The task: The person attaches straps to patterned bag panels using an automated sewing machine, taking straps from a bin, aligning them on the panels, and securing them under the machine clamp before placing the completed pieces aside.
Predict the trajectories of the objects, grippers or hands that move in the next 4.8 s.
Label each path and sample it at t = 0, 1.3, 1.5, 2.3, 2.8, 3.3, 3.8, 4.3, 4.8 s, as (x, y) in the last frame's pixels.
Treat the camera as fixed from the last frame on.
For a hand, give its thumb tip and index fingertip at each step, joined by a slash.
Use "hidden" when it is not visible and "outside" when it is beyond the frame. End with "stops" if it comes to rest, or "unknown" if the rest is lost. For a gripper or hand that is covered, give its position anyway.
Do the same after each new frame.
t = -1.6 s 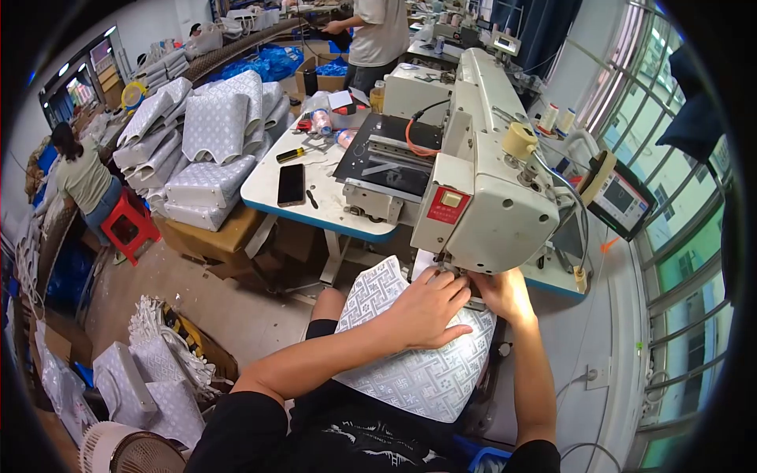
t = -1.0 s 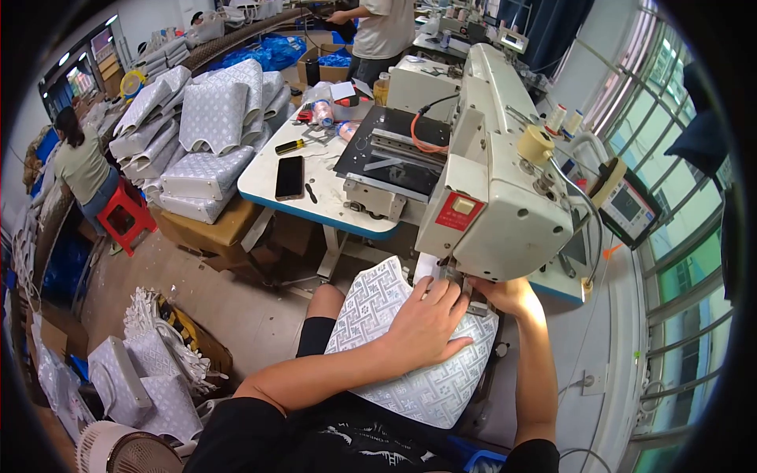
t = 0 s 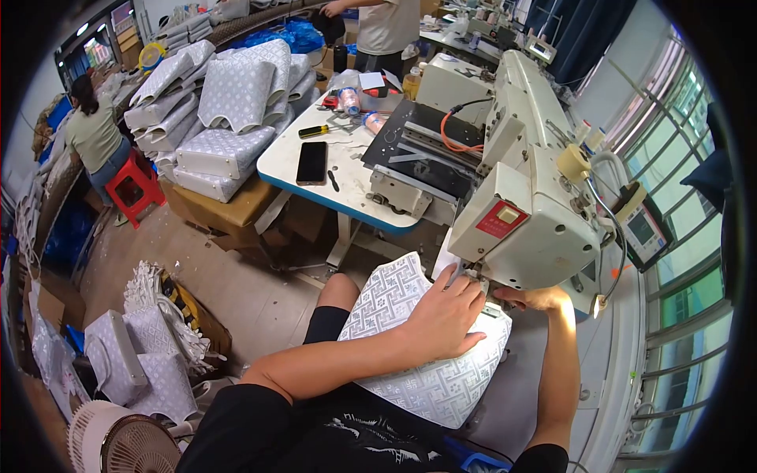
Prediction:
silver patterned handbag: (419, 343) (449, 350) (452, 349) (434, 355) (424, 350) (445, 372) (447, 379) (450, 376) (465, 378)
left hand: (482, 334)/(480, 296) (437, 325)/(455, 288) (351, 308)/(359, 293) (337, 364)/(346, 340) (344, 369)/(349, 339) (348, 395)/(348, 358) (391, 413)/(388, 360) (405, 405)/(394, 340) (416, 393)/(416, 333)
right hand: (494, 292)/(510, 296) (493, 299)/(497, 300) (538, 302)/(539, 287) (575, 292)/(572, 271) (563, 316)/(565, 311) (514, 341)/(510, 333) (547, 319)/(541, 317) (559, 277)/(562, 273) (573, 294)/(556, 288)

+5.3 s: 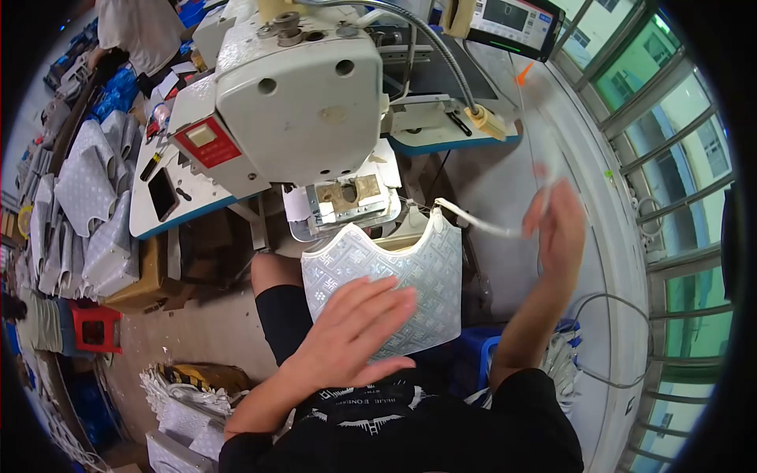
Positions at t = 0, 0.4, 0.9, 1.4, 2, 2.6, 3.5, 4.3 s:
white bag strap: (538, 213) (522, 299) (510, 260) (511, 195) (499, 205) (492, 161) (451, 128) (469, 132)
left hand: (409, 359)/(409, 295) (438, 354)/(439, 329) (455, 287)/(450, 259) (397, 296)/(399, 310) (412, 280)/(410, 304) (352, 274)/(344, 263) unknown
right hand: (555, 191)/(529, 181) (523, 318)/(522, 303) (507, 270)/(510, 264) (544, 215)/(536, 206) (426, 274)/(406, 253) (425, 193)/(416, 177) (362, 166)/(354, 157) (357, 166)/(343, 153)

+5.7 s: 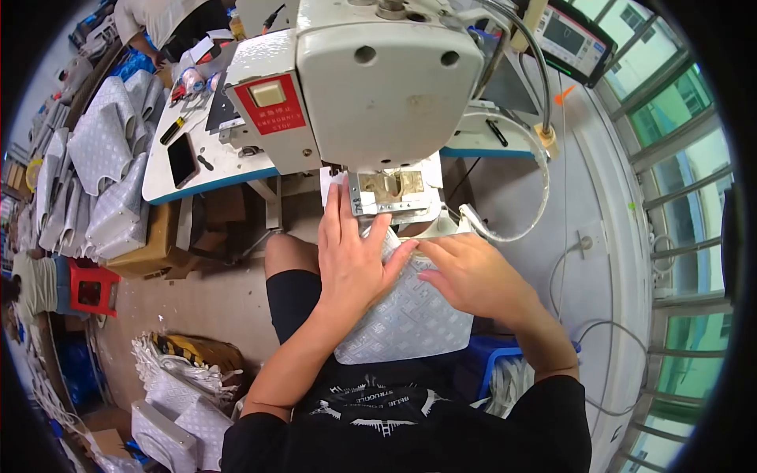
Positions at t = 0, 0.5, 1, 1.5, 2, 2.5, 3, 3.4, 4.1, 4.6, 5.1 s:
silver patterned handbag: (405, 303) (392, 308) (397, 295) (400, 287) (398, 284) (397, 285) (401, 287) (404, 289) (401, 290) (401, 291) (397, 283)
white bag strap: (539, 154) (539, 154) (539, 154) (539, 154) (539, 154) (539, 154) (515, 128) (511, 123) (510, 129) (505, 125) (479, 102)
left hand: (407, 243)/(385, 213) (320, 261)/(320, 268) (332, 211)/(321, 234) (332, 205)/(330, 226) (335, 207)/(340, 221) (333, 206)/(338, 222) (356, 221)/(342, 200) (405, 214)/(386, 177) (395, 221)/(381, 191) (394, 231)/(385, 202) (405, 230)/(388, 194)
right hand: (429, 267)/(426, 252) (415, 264)/(419, 251) (434, 224)/(456, 211) (435, 217)/(455, 201) (435, 216)/(450, 200) (434, 216)/(446, 200) (419, 150)/(432, 142) (409, 155)/(399, 136) (408, 176)/(402, 162) (397, 171)/(394, 162) (409, 158)/(400, 143)

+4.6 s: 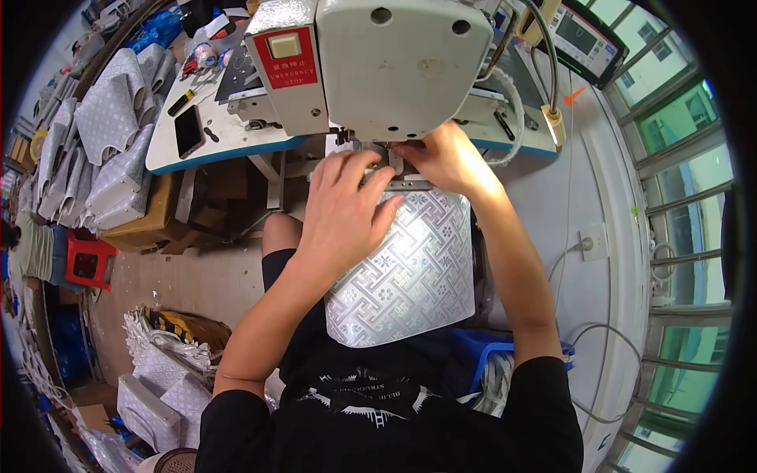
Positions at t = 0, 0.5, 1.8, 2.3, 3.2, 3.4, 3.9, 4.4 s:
silver patterned handbag: (399, 267) (394, 255) (368, 253) (371, 230) (375, 232) (384, 245) (403, 264) (388, 273)
white bag strap: (512, 93) (518, 102) hidden hidden hidden (504, 112) hidden hidden
left hand: (396, 205)/(389, 176) (407, 206)/(393, 168) (399, 206)/(376, 166) (384, 202)/(366, 166) (371, 214)/(363, 167) (362, 222)/(356, 170) (373, 348)/(318, 269) (377, 351)/(317, 274)
right hand: (403, 148)/(400, 139) (416, 136)/(408, 122) (408, 160)/(417, 149) (504, 124)/(484, 114) (411, 137)/(411, 133) (409, 170)/(412, 166) (487, 97)/(507, 53) (526, 133)/(492, 130)

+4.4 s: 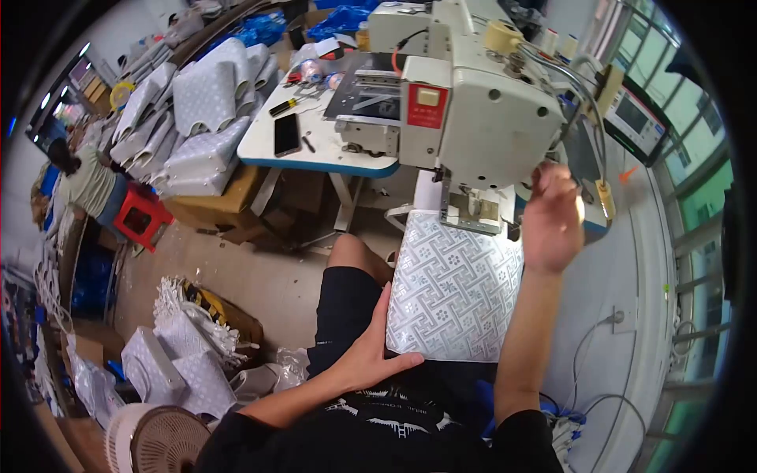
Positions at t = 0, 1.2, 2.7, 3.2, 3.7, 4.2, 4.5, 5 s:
silver patterned handbag: (452, 293) (482, 314) (135, 358) (129, 379) hidden hidden hidden hidden
white bag strap: hidden hidden (84, 373) (115, 382) hidden hidden hidden hidden
left hand: (423, 360)/(388, 285) (431, 361)/(422, 299) (141, 372)/(156, 392) (149, 380)/(160, 392) (286, 279)/(273, 267) (428, 279)/(437, 271) (457, 317)/(469, 311) (465, 366)/(484, 360)
right hand: (577, 197)/(553, 191) (561, 218)/(559, 223) (542, 251)/(544, 248) (553, 189)/(555, 182) (569, 221)/(574, 208) (557, 449)/(566, 450) (558, 444)/(572, 443) (572, 421)/(572, 422)

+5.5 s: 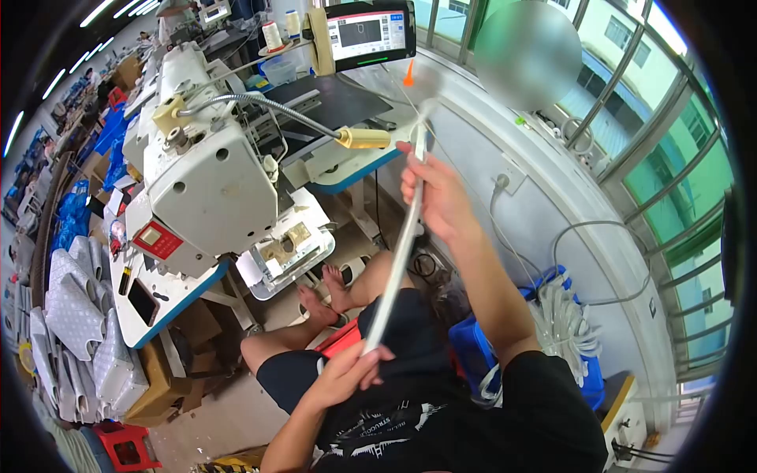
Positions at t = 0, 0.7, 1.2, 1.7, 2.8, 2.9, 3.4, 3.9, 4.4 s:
white bag strap: (409, 231) (364, 250) (328, 247) (310, 193) (323, 171) (324, 171) hidden hidden hidden
left hand: (374, 353)/(388, 359) (324, 393)/(324, 393) (313, 372)/(303, 368) (344, 295)/(354, 297) (332, 270)/(345, 276) (333, 269)/(348, 273) (308, 297)/(286, 279) (317, 277)/(293, 263) (315, 270)/(294, 267)
right hand: (414, 155)/(398, 151) (377, 153)/(359, 156) (342, 129)/(332, 128) (297, 99)/(302, 87) (331, 240)/(323, 235) (332, 244)/(325, 240) (286, 205)/(279, 198) (286, 219)/(274, 217) (293, 221)/(279, 216)

